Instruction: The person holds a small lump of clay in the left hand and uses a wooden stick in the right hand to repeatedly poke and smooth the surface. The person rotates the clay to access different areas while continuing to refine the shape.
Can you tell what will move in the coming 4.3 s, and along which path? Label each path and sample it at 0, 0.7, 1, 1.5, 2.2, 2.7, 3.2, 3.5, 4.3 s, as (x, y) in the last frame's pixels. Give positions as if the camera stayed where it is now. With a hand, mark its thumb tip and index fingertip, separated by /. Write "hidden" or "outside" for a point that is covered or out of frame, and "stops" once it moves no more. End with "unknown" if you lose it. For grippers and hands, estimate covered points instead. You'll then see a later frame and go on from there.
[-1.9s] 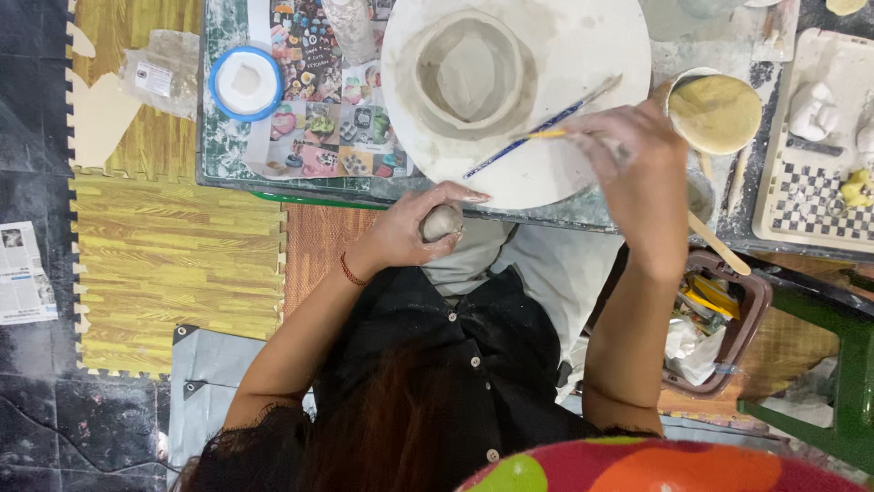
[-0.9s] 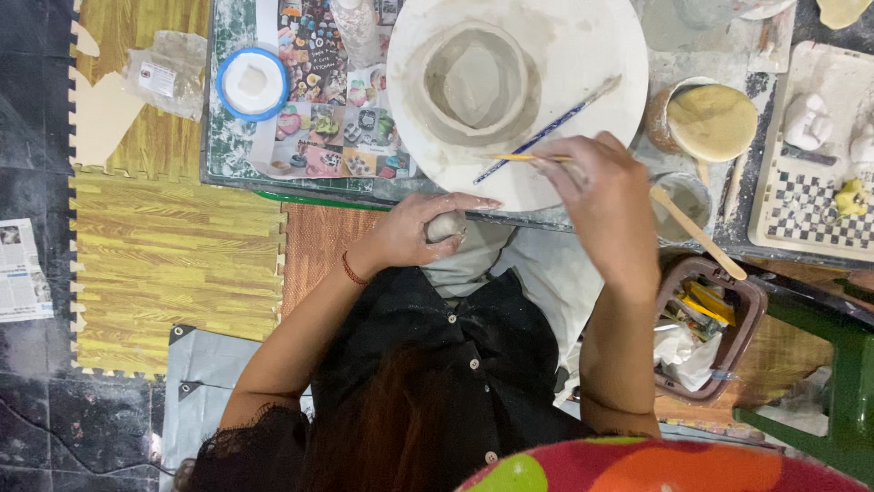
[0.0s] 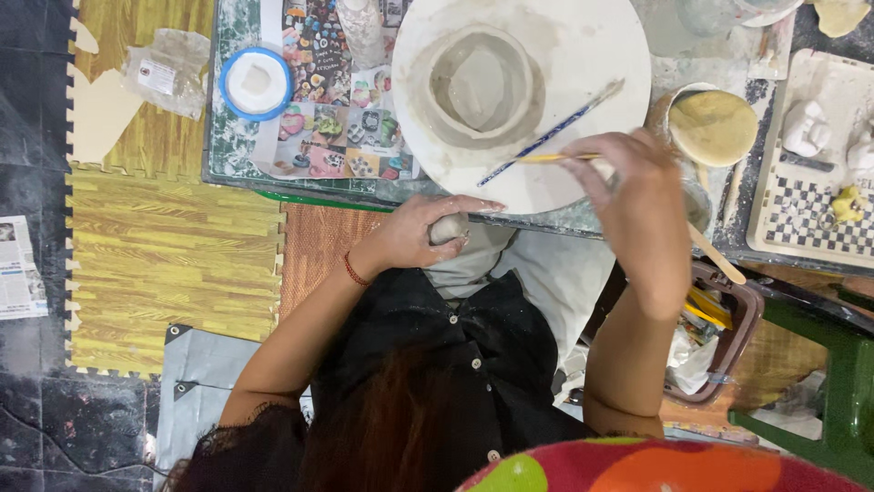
small lump of grey clay: (448, 228) (447, 230) (446, 227) (444, 234) (467, 239) (467, 238) (476, 252) (472, 249) (496, 252)
yellow modelling stick: (557, 157) (541, 132) (582, 133) (568, 127) (509, 144) (553, 118) (520, 174) (563, 163) (542, 138)
left hand: (457, 244)/(493, 208) (461, 243)/(493, 208) (460, 241)/(490, 205) (458, 241)/(482, 192) (481, 251)/(487, 212) (482, 252)/(518, 201) (486, 268)/(514, 224) (490, 261)/(507, 185) (508, 266)/(543, 197)
right hand: (565, 161)/(573, 150) (555, 133)/(563, 121) (592, 140)/(604, 127) (565, 139)/(580, 141) (500, 165)/(511, 162) (549, 119)/(566, 119) (520, 186)/(530, 181) (566, 170)/(575, 169) (562, 141)/(564, 123)

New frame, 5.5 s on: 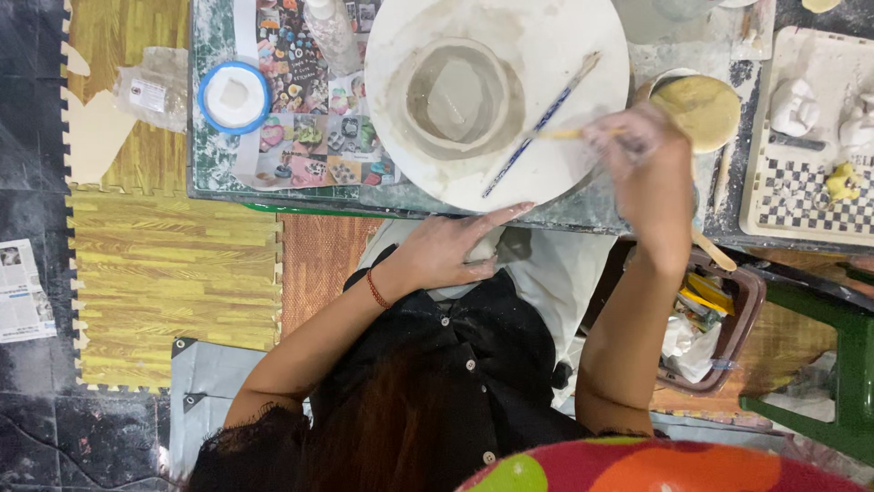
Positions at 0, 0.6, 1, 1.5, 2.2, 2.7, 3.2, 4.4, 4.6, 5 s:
small lump of grey clay: (479, 251) (478, 247) (459, 247) (464, 249) (427, 239) (451, 251) (462, 252) (463, 247) (461, 245) (453, 244)
yellow modelling stick: (574, 134) (549, 148) (559, 136) (567, 126) (597, 131) (571, 164) (574, 165) (596, 141) (574, 139) (566, 137)
left hand: (493, 265)/(524, 199) (487, 262)/(521, 202) (474, 263)/(496, 204) (480, 263)/(512, 206) (441, 249)/(467, 191) (467, 266)/(491, 200) (481, 264)/(511, 202) (481, 258)/(510, 197) (472, 258)/(504, 197) (468, 258)/(496, 198)
right hand: (588, 134)/(589, 125) (557, 151)/(560, 141) (561, 138)/(564, 129) (583, 125)/(591, 123) (614, 124)/(613, 122) (582, 160)/(583, 158) (587, 162)/(591, 158) (614, 134)/(617, 130) (581, 127)/(585, 121) (573, 127)/(580, 131)

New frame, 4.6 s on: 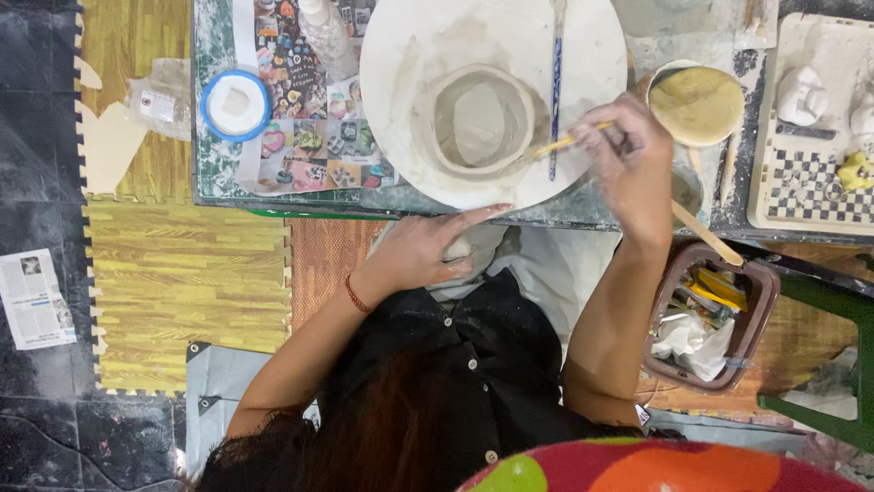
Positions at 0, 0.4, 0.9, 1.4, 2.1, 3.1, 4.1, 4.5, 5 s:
small lump of grey clay: (457, 249) (449, 247) (444, 274) (445, 286) (443, 281) (442, 275) stops
yellow modelling stick: (567, 141) (559, 139) (563, 191) (549, 235) (552, 243) (563, 245) (547, 238) (547, 241) (568, 237)
left hand: (469, 261)/(499, 201) (465, 262)/(491, 201) (464, 283)/(487, 210) (449, 286)/(521, 228) (447, 274)/(519, 229) (443, 270)/(517, 221) (451, 269)/(524, 227) (449, 269)/(525, 227) (445, 268)/(519, 218)
right hand: (573, 129)/(578, 122) (566, 129)/(573, 133) (615, 185)/(614, 190) (572, 246)/(571, 237) (566, 255)/(576, 251) (581, 262)/(592, 258) (551, 248)/(564, 241) (551, 249)/(562, 244) (575, 260)/(594, 250)

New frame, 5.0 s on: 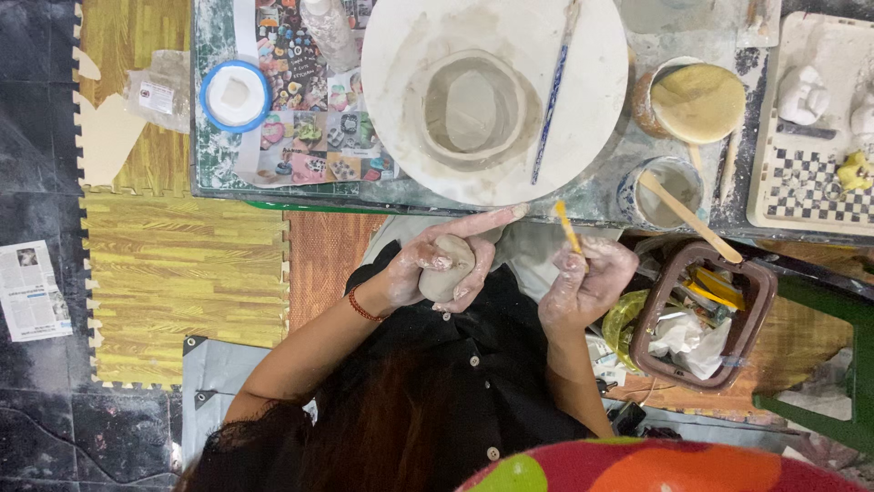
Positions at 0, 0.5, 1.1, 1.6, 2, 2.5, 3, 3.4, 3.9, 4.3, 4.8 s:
small lump of grey clay: (447, 268) (448, 272) (446, 276) (445, 273) (446, 271) (452, 283) (458, 282) (453, 281) (449, 278) (443, 272) (460, 274)
yellow modelling stick: (569, 232) (540, 229) (537, 234) (535, 236) (541, 252) (534, 250) (533, 243) (531, 243) (532, 242) (532, 240) (535, 255)
left hand: (447, 262)/(521, 212) (450, 264)/(522, 221) (447, 266)/(523, 223) (450, 269)/(518, 218) (452, 268)/(519, 222) (456, 280)/(524, 243) (465, 287)/(525, 242) (462, 282)/(520, 239) (457, 278)/(513, 236) (450, 276)/(507, 223) (471, 284)/(514, 215)
right hand: (576, 255)/(596, 245) (548, 249)/(557, 235) (536, 246)/(545, 236) (539, 244)/(549, 233) (544, 255)/(550, 249) (533, 250)/(534, 240) (534, 244)/(537, 236) (534, 247)/(536, 238) (532, 251)/(536, 241) (535, 257)/(546, 247) (545, 266)/(560, 264)

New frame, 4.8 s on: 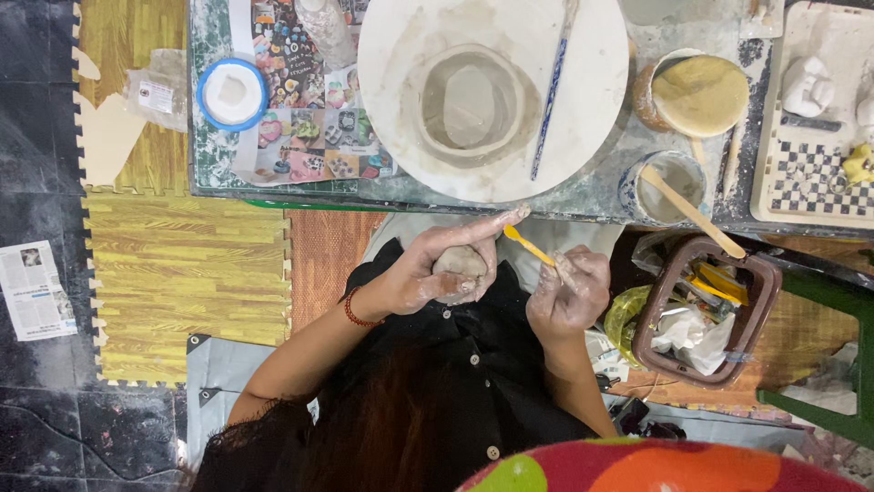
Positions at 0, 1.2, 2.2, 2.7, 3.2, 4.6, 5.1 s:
small lump of grey clay: (459, 272) (459, 266) (462, 273) (459, 272) (441, 238) (428, 226) (428, 226)
yellow modelling stick: (535, 251) (551, 238) (547, 239) (571, 217) (542, 171) (533, 132) (536, 129)
left hand: (469, 283)/(513, 211) (471, 265)/(512, 207) (468, 281)/(511, 214) (468, 280)/(516, 214) (459, 250)/(474, 194) (446, 231)/(453, 195) (446, 230)/(454, 198)
right hand: (545, 263)/(561, 260) (560, 253)/(577, 254) (558, 251)/(576, 253) (579, 237)/(602, 234) (565, 173)/(566, 165) (553, 137)/(563, 128) (555, 134)/(563, 127)

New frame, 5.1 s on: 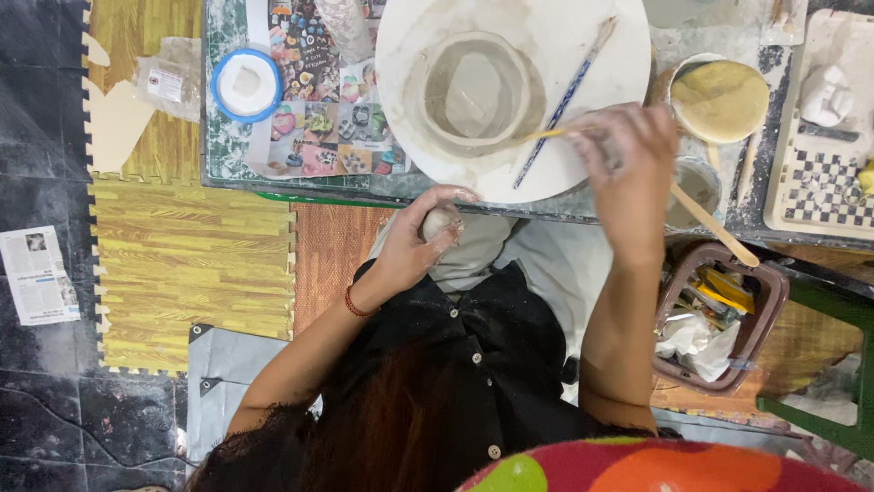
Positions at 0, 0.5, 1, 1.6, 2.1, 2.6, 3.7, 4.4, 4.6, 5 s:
small lump of grey clay: (440, 227) (443, 229) (448, 230) (449, 232) (461, 237) (468, 240) (484, 242) (472, 253) (476, 258) (475, 249)
yellow modelling stick: (552, 133) (537, 143) (534, 143) (563, 129) (544, 153) (545, 153) (602, 137) (552, 181) (579, 162) (538, 191)
left hand: (458, 231)/(466, 200) (461, 233)/(468, 200) (466, 235)/(477, 205) (468, 237)/(477, 206) (478, 248)/(493, 212) (485, 251)/(503, 213) (499, 256)/(521, 218) (493, 255)/(514, 226) (488, 268)/(518, 237) (492, 252)/(509, 229)
right hand: (571, 138)/(580, 131) (550, 149)/(560, 138) (548, 153)/(558, 139) (576, 132)/(587, 119) (559, 159)/(569, 149) (562, 160)/(573, 146) (619, 136)/(627, 125) (566, 188)/(573, 175) (591, 167)/(600, 161) (552, 201)/(558, 187)

